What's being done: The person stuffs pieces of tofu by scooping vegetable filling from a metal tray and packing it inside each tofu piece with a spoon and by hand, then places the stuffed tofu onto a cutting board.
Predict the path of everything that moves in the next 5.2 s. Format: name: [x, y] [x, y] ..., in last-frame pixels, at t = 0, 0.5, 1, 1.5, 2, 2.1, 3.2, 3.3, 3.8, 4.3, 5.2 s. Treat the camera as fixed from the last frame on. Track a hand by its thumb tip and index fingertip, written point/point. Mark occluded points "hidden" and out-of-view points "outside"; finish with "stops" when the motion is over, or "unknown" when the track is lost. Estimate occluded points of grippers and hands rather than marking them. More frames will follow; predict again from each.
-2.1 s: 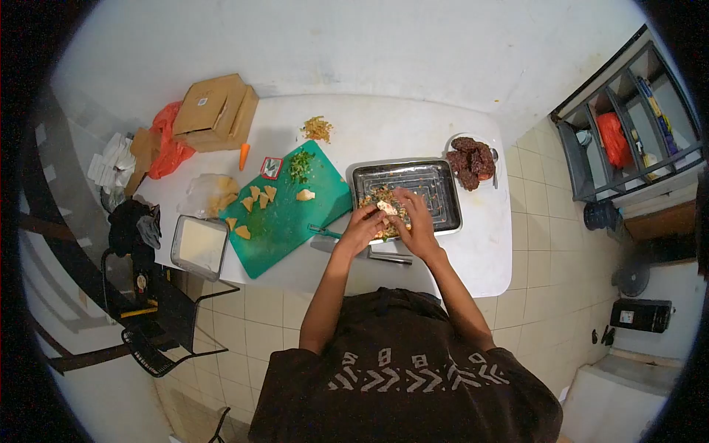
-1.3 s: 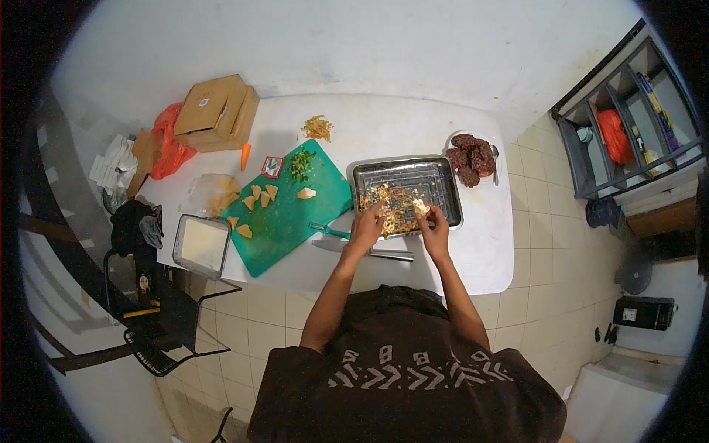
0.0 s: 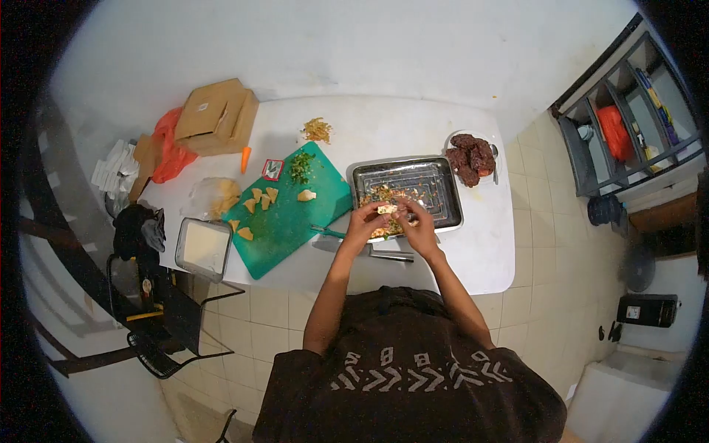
triangular tofu piece: [387, 208] [388, 209] [392, 215] [311, 220] [257, 211] stops
triangular tofu piece: [306, 196] [306, 196] [306, 196] [306, 196] [306, 196] [306, 196] [309, 212] [316, 220] [340, 224] [347, 224] [359, 223]
metal spoon: hidden hidden hidden [425, 216] [425, 216] [425, 216] [425, 216] [425, 216] [425, 216] [428, 222] [411, 206]
left hand: [387, 215]/[388, 204] [385, 216]/[386, 206] [377, 214]/[377, 207] [302, 236]/[302, 232] [268, 263]/[269, 259] [259, 267]/[260, 262] [289, 223]/[297, 220] [298, 225]/[308, 222] [323, 229]/[332, 225] [333, 229]/[340, 226] [344, 226]/[353, 224]
right hand: [398, 212]/[400, 199] [393, 219]/[393, 206] [396, 223]/[397, 212] [313, 225]/[317, 219] [256, 214]/[260, 207] [256, 216]/[260, 207] [308, 213]/[308, 206] [316, 221]/[314, 213] [366, 220]/[364, 211] [430, 240]/[443, 228] [432, 205]/[426, 205]

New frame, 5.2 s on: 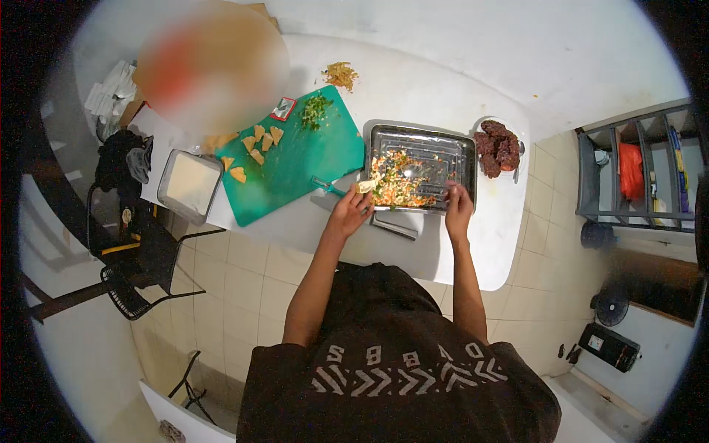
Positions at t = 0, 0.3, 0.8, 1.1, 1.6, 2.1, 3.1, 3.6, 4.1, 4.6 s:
triangular tofu piece: [367, 186] [363, 183] [366, 186] [364, 187] [360, 177] [369, 180] [407, 168] [407, 168] [413, 168] [415, 170]
metal spoon: [428, 182] [422, 198] [416, 191] [410, 192] [459, 197] [414, 191] [450, 181] [448, 176] stops
left hand: [351, 186]/[361, 187] [347, 184]/[356, 184] [349, 184]/[358, 184] [347, 187]/[357, 187] [346, 180]/[351, 174] [353, 180]/[360, 177] [394, 167]/[400, 168] [399, 164]/[404, 163] [407, 167]/[409, 164] [406, 169]/[411, 164]
right hand: [454, 188]/[446, 186] [447, 201]/[437, 199] [443, 197]/[436, 196] [432, 192]/[425, 192] [485, 197]/[477, 201] [437, 185]/[430, 190] [484, 181]/[473, 186] [479, 172]/[467, 180] [474, 166]/[464, 174] [474, 163]/[466, 170]

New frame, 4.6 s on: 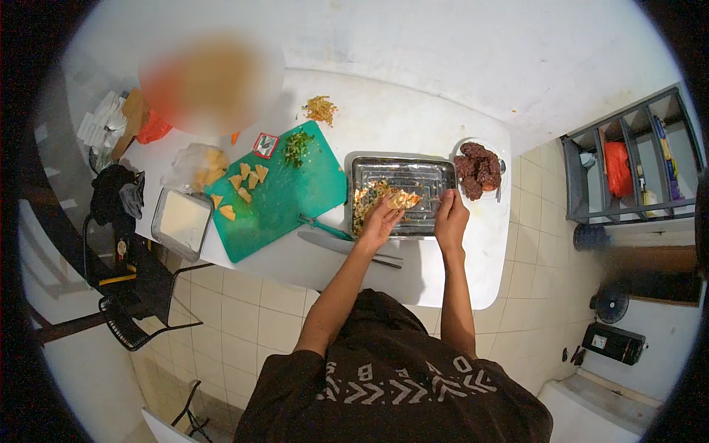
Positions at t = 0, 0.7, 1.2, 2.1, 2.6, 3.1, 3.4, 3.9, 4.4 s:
metal spoon: [428, 200] [434, 204] [435, 205] [425, 204] [424, 201] [423, 204] [414, 213] [414, 215] [410, 218]
right hand: [450, 191]/[443, 198] [457, 193]/[450, 202] [460, 196]/[451, 205] [442, 194]/[439, 202] [443, 193]/[442, 202] [439, 212]/[436, 211] [431, 224]/[426, 219] [425, 230]/[421, 223] [420, 232]/[417, 222]

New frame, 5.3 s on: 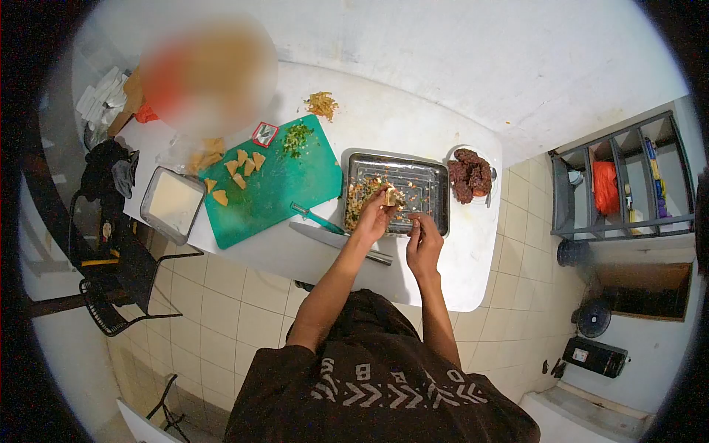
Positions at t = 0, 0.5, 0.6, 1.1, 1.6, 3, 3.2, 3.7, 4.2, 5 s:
triangular tofu piece: [391, 197] [378, 194] [377, 195] [390, 201] [397, 203] [362, 190] [360, 192] [357, 192] [356, 190] [388, 193]
metal spoon: [405, 214] [422, 221] [419, 225] [419, 220] hidden [419, 218] [410, 213] [403, 197] [399, 205] [424, 198]
left hand: [383, 192]/[388, 186] [370, 190]/[373, 186] [369, 190]/[371, 187] [381, 196]/[385, 195] [387, 199]/[393, 196] [354, 190]/[358, 186] [352, 191]/[356, 187] [348, 192]/[352, 186] [350, 189]/[354, 184] [387, 200]/[390, 188]
right hand: [415, 223]/[411, 217] [432, 228]/[426, 227] [427, 234]/[422, 233] [419, 229]/[430, 219] [394, 213]/[403, 196] [430, 223]/[434, 220] [423, 219]/[425, 217] [419, 192]/[414, 193] [421, 198]/[415, 203] [453, 195]/[442, 201]

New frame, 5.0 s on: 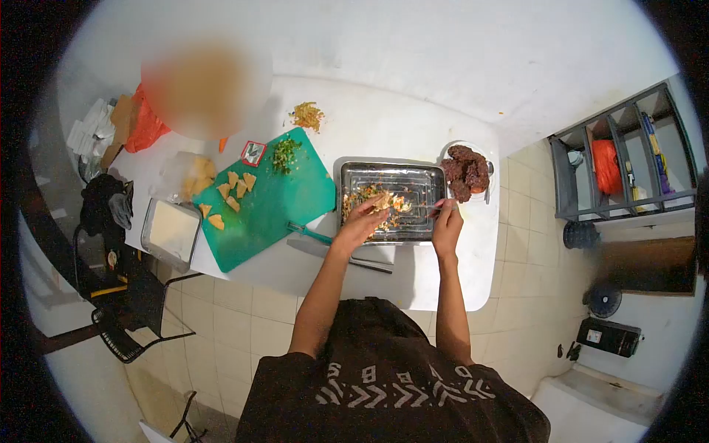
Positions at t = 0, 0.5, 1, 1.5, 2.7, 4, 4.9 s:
triangular tofu piece: [382, 203] [385, 201] [386, 202] [390, 202] [397, 206] [393, 201] [392, 202]
left hand: [382, 210]/[384, 197] [384, 210]/[384, 198] [383, 208]/[383, 200] [387, 209]/[387, 206] [393, 212]/[395, 208] [392, 206]/[393, 204] [395, 213]/[394, 199]
right hand: [448, 201]/[437, 208] [439, 195]/[432, 204] [439, 197]/[431, 200] [442, 207]/[436, 206] [454, 229]/[442, 225] [458, 216]/[447, 216] [456, 219]/[446, 211]

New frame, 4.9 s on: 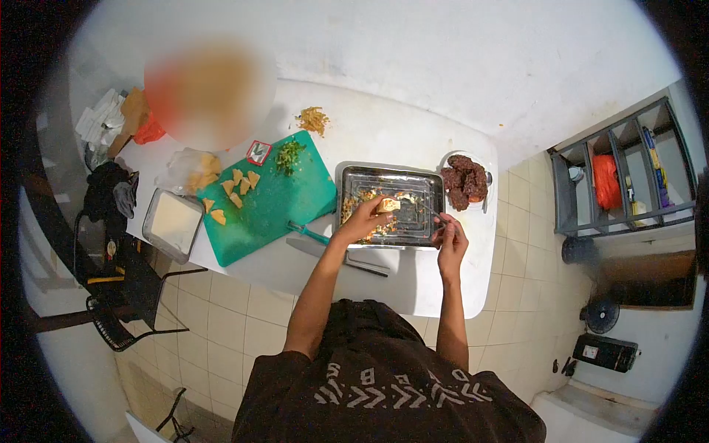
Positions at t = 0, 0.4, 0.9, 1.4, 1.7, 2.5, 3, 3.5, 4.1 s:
triangular tofu piece: [390, 205] [391, 206] [392, 207] [391, 207] [391, 207] [370, 204] [363, 199] [371, 201] [385, 208]
metal spoon: [423, 213] [419, 214] [418, 215] [417, 214] [416, 214] [420, 210] [399, 214] [409, 213] [412, 214]
left hand: [393, 215]/[392, 202] [396, 216]/[393, 206] [398, 214]/[399, 205] [399, 215]/[399, 203] [397, 216]/[398, 206] [374, 213]/[373, 200] [368, 206]/[367, 193] [373, 209]/[371, 198] [391, 217]/[382, 216]
right hand: [451, 223]/[442, 215] [442, 225]/[434, 220] [439, 227]/[432, 222] [441, 222]/[434, 217] [440, 222]/[432, 218] [442, 217]/[433, 218] [413, 211]/[409, 212] [435, 210]/[424, 213] [438, 216]/[426, 216]

